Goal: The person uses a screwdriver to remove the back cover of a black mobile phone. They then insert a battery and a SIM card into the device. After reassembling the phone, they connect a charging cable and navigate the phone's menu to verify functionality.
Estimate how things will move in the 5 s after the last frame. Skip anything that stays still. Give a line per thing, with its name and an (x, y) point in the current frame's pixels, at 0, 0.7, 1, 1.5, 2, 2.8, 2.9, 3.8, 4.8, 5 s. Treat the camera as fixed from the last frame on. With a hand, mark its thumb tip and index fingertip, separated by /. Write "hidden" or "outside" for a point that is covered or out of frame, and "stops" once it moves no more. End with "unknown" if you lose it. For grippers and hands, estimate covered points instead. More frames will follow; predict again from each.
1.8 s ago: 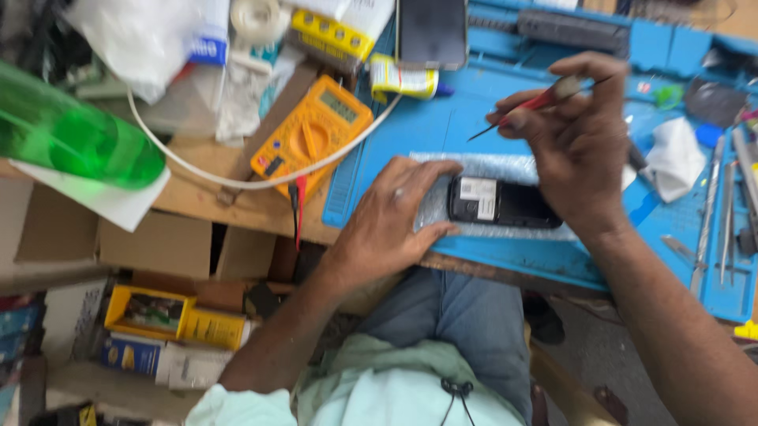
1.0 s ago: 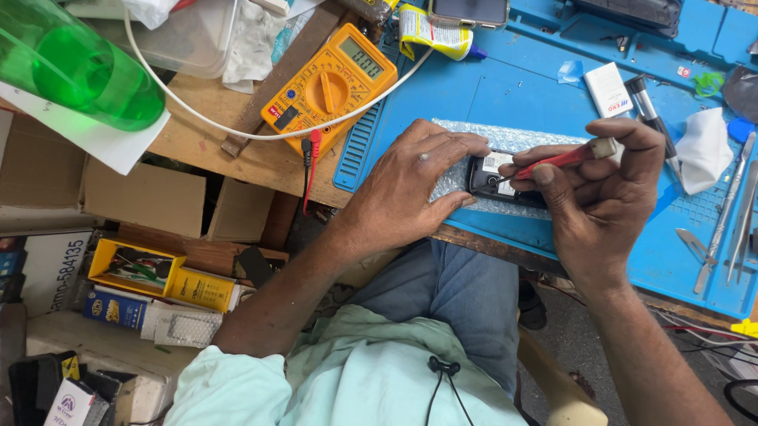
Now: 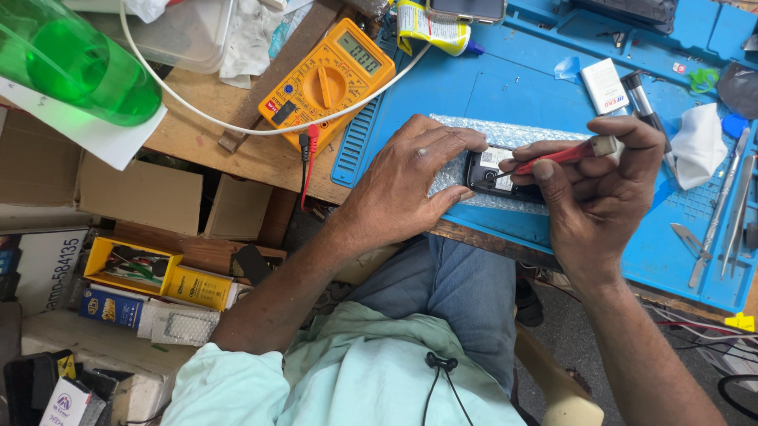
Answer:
red-handled screwdriver: (561, 157) (525, 188) (507, 187) (514, 174) (508, 170) (515, 178) (504, 186) (505, 183) (588, 37) (622, 51)
left hand: (469, 197)/(481, 141) (469, 201)/(490, 154) (468, 196)/(486, 156) (464, 196)/(489, 155) (462, 198)/(490, 158) (475, 199)/(490, 161) (467, 202)/(484, 164) (476, 194)/(489, 160) (482, 196)/(503, 148) (494, 210)/(523, 143)
right hand: (543, 159)/(594, 134) (517, 195)/(545, 166) (503, 194)/(505, 161) (497, 179)/(505, 142) (493, 175)/(501, 144) (504, 188)/(513, 152) (501, 194)/(498, 165) (495, 186)/(504, 147) (569, 44)/outside (600, 57)/outside

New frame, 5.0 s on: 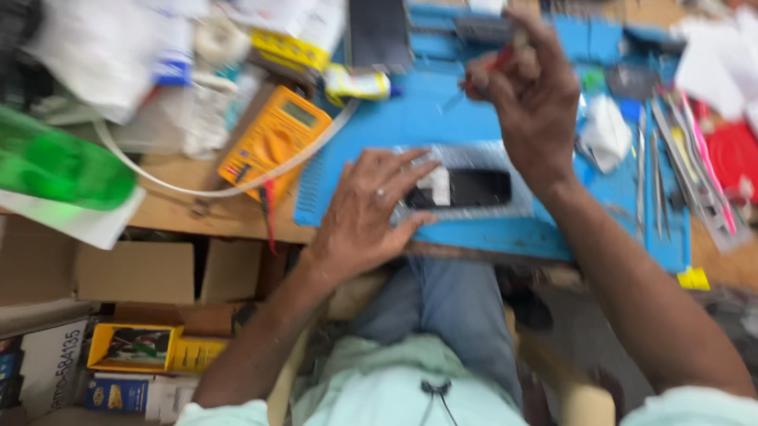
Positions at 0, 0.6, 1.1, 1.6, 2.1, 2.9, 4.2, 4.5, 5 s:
red-handled screwdriver: (493, 69) (570, 195) (563, 196) (557, 197) (560, 200) (551, 201) (537, 184) stops
left hand: (429, 221)/(434, 160) (436, 210)/(453, 171) (432, 208)/(453, 171) (431, 207)/(456, 174) stops
right hand: (479, 76)/(512, 23) (556, 195)/(616, 170) (549, 198)/(606, 168) (543, 200)/(602, 171) (543, 203)/(604, 173) (536, 206)/(591, 173) (513, 183)/(548, 154) (521, 192)/(551, 159) (531, 181)/(560, 152)

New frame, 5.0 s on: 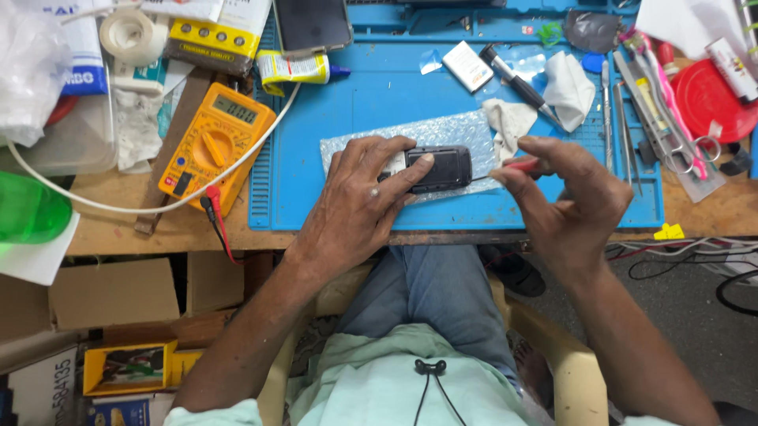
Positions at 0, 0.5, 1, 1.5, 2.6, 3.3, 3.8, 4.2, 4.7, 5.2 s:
red-handled screwdriver: (519, 167) (511, 169) (516, 172) (447, 27) (566, 148) (549, 141) (549, 142) (546, 146) (540, 144) (535, 147)
left hand: (403, 200)/(429, 159) (406, 196)/(430, 159) (411, 197)/(436, 156) (413, 202)/(431, 162) (414, 207)/(416, 127) (415, 208)/(409, 125) (414, 205)/(408, 126) (415, 205)/(410, 126) (415, 204)/(408, 125) (416, 204)/(425, 157)
right hand: (509, 165)/(536, 132) (494, 171)/(504, 141) (507, 182)/(516, 131) (439, 20)/outside (564, 150)/(613, 122) (546, 142)/(584, 111) (548, 143)/(587, 113) (539, 150)/(578, 117) (534, 148)/(574, 115) (524, 152)/(564, 116)

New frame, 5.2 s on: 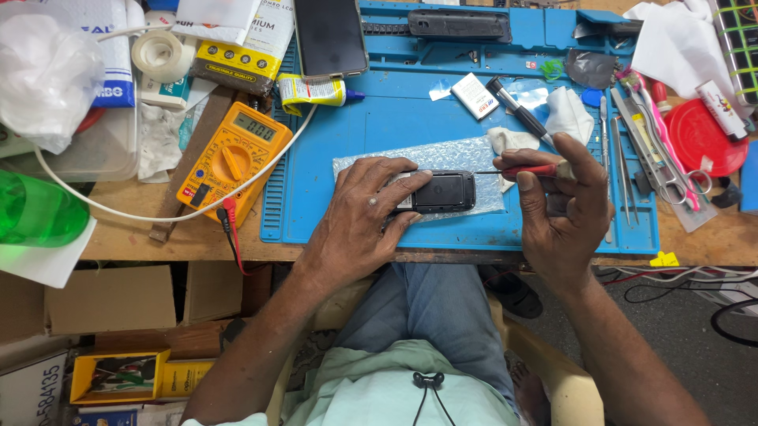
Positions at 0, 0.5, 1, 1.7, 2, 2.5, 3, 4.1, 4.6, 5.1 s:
red-handled screwdriver: (529, 170) (528, 177) (524, 179) (501, 155) (504, 145) (507, 153) (509, 142) (496, 150) (488, 157) (575, 132)
left hand: (417, 221)/(427, 177) (416, 221)/(425, 177) (415, 220)/(425, 178) (415, 219)/(426, 176) (416, 217)/(425, 176) (415, 216)/(425, 175) (417, 217)/(426, 175) (415, 217)/(427, 175) (405, 216)/(430, 190) (419, 207)/(446, 178)
right hand: (520, 174)/(556, 143) (518, 183)/(552, 147) (513, 186)/(548, 149) (492, 168)/(502, 123) (486, 155)/(501, 107) (481, 148)/(496, 111) (487, 145)/(502, 109) (485, 152)/(497, 109) (483, 156)/(483, 115) (542, 141)/(551, 128)

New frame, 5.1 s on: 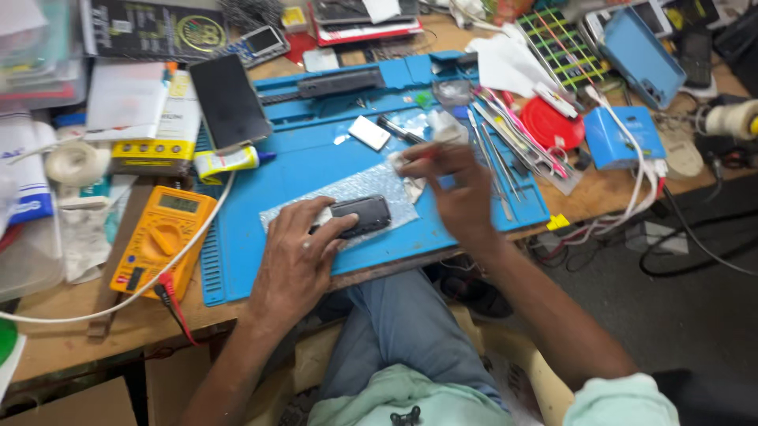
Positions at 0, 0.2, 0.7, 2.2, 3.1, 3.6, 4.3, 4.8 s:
red-handled screwdriver: (426, 154) (484, 122) (454, 136) stops
black keypad mobile phone: (353, 219) (353, 217) (381, 160) (360, 63) (363, 62) (352, 70) stops
left hand: (336, 247)/(348, 216) (338, 244)/(340, 201) (348, 160)/(347, 132) (352, 93)/(342, 46) (351, 96)/(341, 47) (339, 81)/(346, 61) stops
right hand: (410, 166)/(404, 156) (473, 140)/(483, 97) (395, 189)/(385, 168) (375, 88)/(357, 80) (377, 89)/(359, 81) (371, 96)/(357, 84) stops

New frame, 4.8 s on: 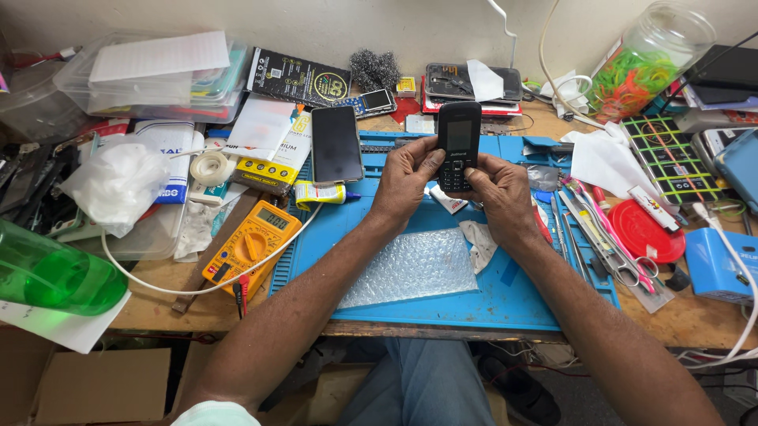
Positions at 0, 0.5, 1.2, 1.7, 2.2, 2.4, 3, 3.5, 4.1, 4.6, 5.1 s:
black keypad mobile phone: (458, 147) (458, 147) (458, 148) (458, 147) (458, 152) (457, 157) (435, 167) (444, 162) (439, 165) (445, 175) (443, 166)
left hand: (443, 154)/(450, 141) (443, 154)/(450, 141) (442, 156)/(449, 142) (442, 155)/(448, 142) (445, 155)/(454, 141) (446, 159)/(453, 146) (418, 140)/(458, 149) (417, 137)/(456, 170) (417, 138)/(455, 165) (428, 144)/(460, 176) (418, 136)/(465, 152)
right hand: (468, 168)/(454, 159) (468, 169)/(454, 160) (470, 170)/(453, 161) (468, 169)/(453, 160) (471, 158)/(469, 139) (469, 162)/(467, 146) (448, 178)/(448, 157) (466, 175)/(462, 141) (466, 183)/(462, 144) (464, 186)/(454, 143) (467, 176)/(475, 157)

